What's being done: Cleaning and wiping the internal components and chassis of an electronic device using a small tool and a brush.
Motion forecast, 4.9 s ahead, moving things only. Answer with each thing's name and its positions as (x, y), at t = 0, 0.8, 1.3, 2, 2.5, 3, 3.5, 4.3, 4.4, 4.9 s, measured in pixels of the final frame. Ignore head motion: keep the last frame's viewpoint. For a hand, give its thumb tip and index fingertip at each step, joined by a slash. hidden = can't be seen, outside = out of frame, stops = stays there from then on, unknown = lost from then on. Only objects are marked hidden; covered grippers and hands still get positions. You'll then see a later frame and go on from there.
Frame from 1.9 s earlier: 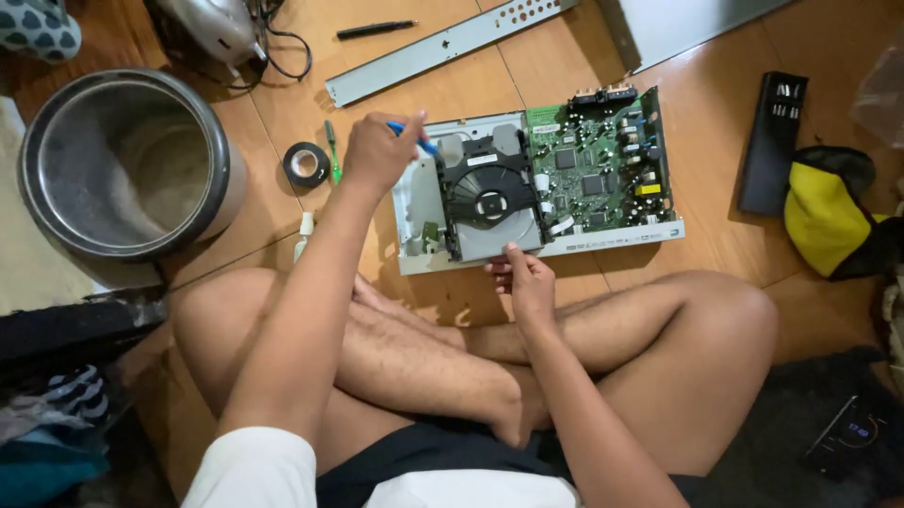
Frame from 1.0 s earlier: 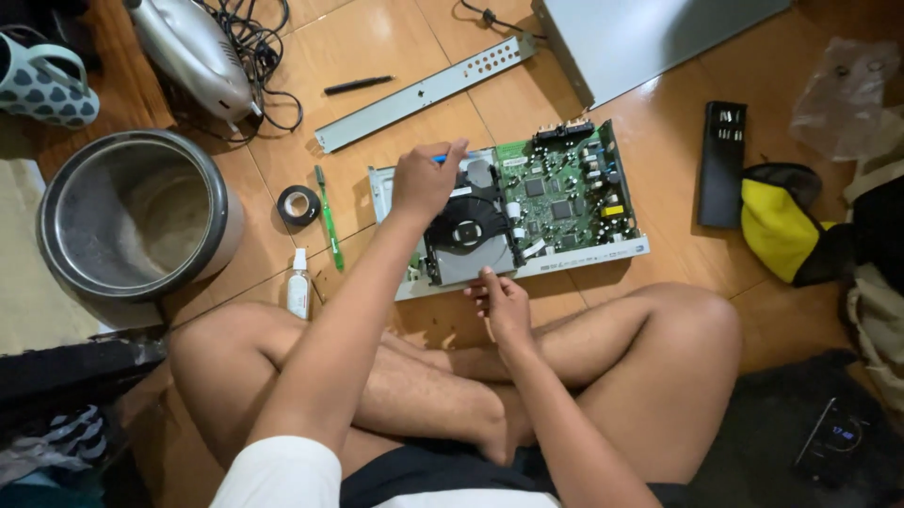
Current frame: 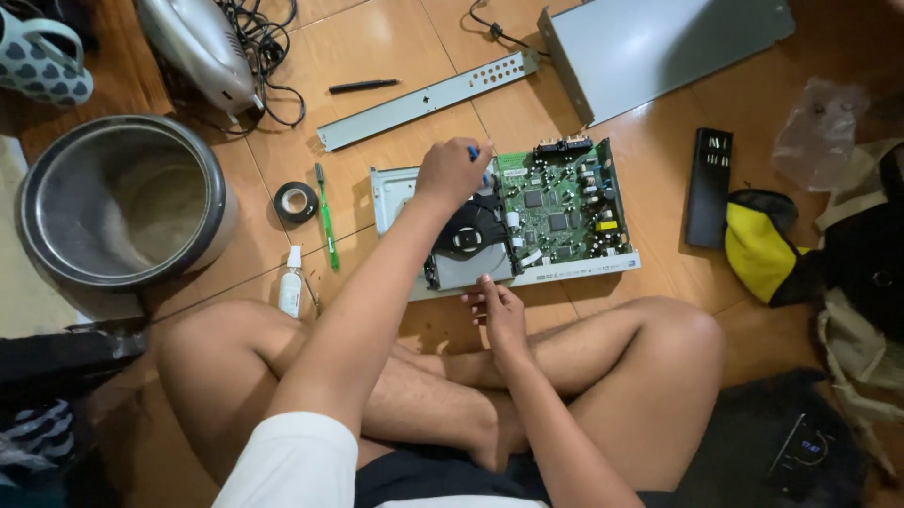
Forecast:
small blue-handled brush: (476, 157) (486, 154) (482, 156) (492, 149) (479, 153) (502, 171) (507, 187) (492, 207) (495, 226) (467, 269)
left hand: (490, 146)/(477, 168) (502, 147)/(489, 167) (499, 146)/(482, 172) (503, 148)/(487, 172) (490, 136)/(483, 165) (517, 162)/(501, 184) (522, 180)/(502, 198) (506, 182)/(490, 215) (510, 201)/(495, 229) (474, 246)/(473, 267)

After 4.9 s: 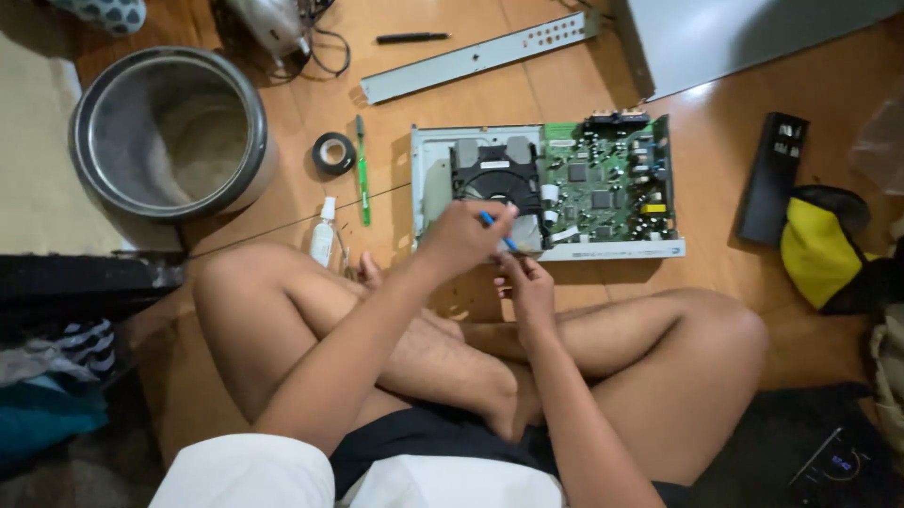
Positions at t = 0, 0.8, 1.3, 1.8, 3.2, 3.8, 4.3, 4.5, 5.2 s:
small blue-handled brush: (501, 236) (436, 191) (422, 168) (420, 158) (449, 131) (450, 113) (478, 108) (483, 118) (486, 123)
left hand: (511, 213)/(507, 235) (429, 172)/(438, 192) (426, 152)/(434, 176) (431, 143)/(439, 158) (462, 109)/(436, 154) (464, 88)/(443, 136) (503, 84)/(492, 130) (504, 95)/(490, 122) (502, 105)/(492, 124)
right hand: (505, 258)/(503, 264) (513, 253)/(509, 269) (513, 253)/(505, 269) (513, 254)/(508, 271) (481, 231)/(485, 205) (481, 235)/(476, 205) (467, 227)/(467, 194) (465, 231)/(471, 203) (465, 233)/(474, 200)

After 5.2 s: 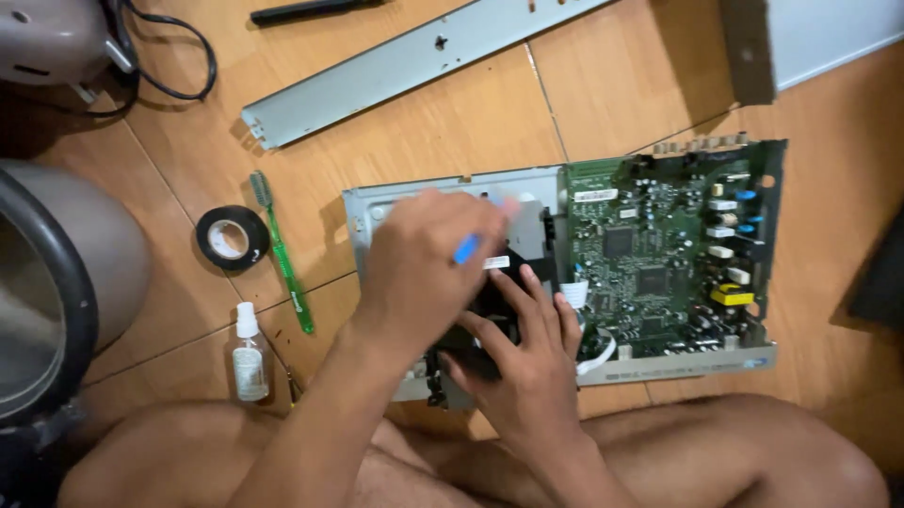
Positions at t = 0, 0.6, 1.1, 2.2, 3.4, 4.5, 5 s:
small blue-handled brush: (473, 243) (420, 207) (449, 200) (428, 415) (452, 370) (446, 374) (459, 368)
left hand: (502, 211)/(485, 235) (442, 176)/(441, 217) (464, 173)/(474, 212) (445, 407)/(448, 410) (458, 374)/(467, 338) (456, 380)/(448, 370) (456, 394)/(469, 360)
right hand: (452, 356)/(463, 311) (449, 357)/(471, 294) (459, 352)/(467, 303) (530, 401)/(521, 359) (503, 389)/(509, 347) (501, 376)/(496, 338) (502, 380)/(498, 341)

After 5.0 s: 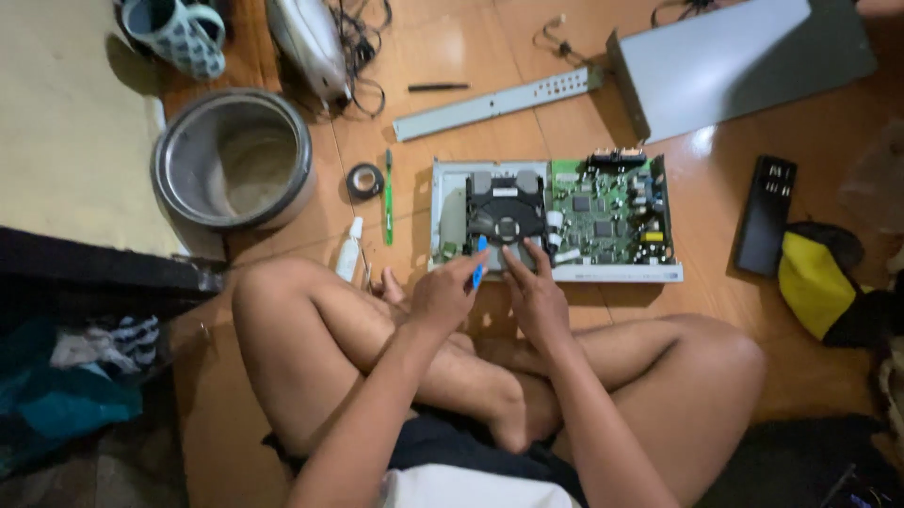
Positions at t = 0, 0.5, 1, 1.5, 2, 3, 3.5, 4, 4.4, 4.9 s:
small blue-handled brush: (480, 261) (481, 274) (474, 256) (475, 261) (473, 265) (470, 246) (485, 261) (484, 262) (462, 250) (453, 244)
left hand: (477, 279)/(487, 258) (479, 269)/(479, 266) (477, 267)/(484, 255) (488, 293)/(479, 264) (476, 281)/(478, 262) (479, 280)/(474, 263) (494, 271)/(492, 263) (492, 270)/(488, 259) (479, 250)/(470, 248) (450, 229)/(451, 247)
right hand: (507, 276)/(505, 250) (506, 276)/(503, 251) (508, 276)/(503, 249) (504, 284)/(501, 249) (508, 305)/(505, 262) (500, 291)/(498, 260) (509, 286)/(503, 262) stops

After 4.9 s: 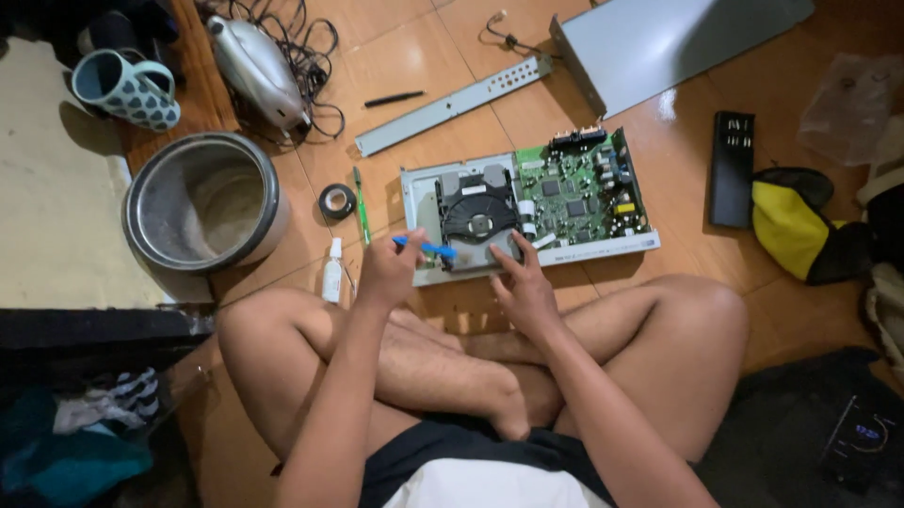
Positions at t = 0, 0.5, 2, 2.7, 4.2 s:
small blue-handled brush: (428, 248) (489, 248) (481, 260) (487, 261) (462, 256)
left hand: (423, 234)/(427, 251) (488, 274)/(486, 257) (479, 258)/(484, 259) (494, 273)/(491, 254) (462, 241)/(463, 259)
right hand: (495, 279)/(491, 249) (498, 275)/(493, 254) (497, 271)/(536, 242) (510, 270)/(534, 246) (524, 261)/(538, 248)

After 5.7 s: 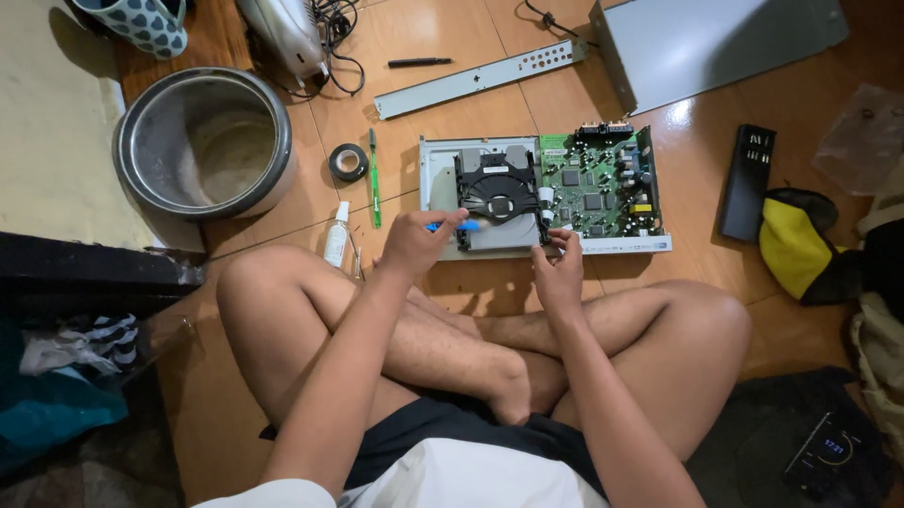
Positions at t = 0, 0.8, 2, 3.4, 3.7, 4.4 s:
small blue-handled brush: (456, 226) (473, 240) (471, 243) (434, 233) (429, 231) (465, 211)
left hand: (464, 211)/(462, 230) (480, 251)/(482, 236) (481, 288)/(478, 260) (421, 207)/(438, 230) (416, 206)/(433, 228) (477, 188)/(451, 228)
right hand: (537, 246)/(551, 234) (537, 246)/(551, 233) (500, 268)/(495, 242) (496, 272)/(494, 239) stops

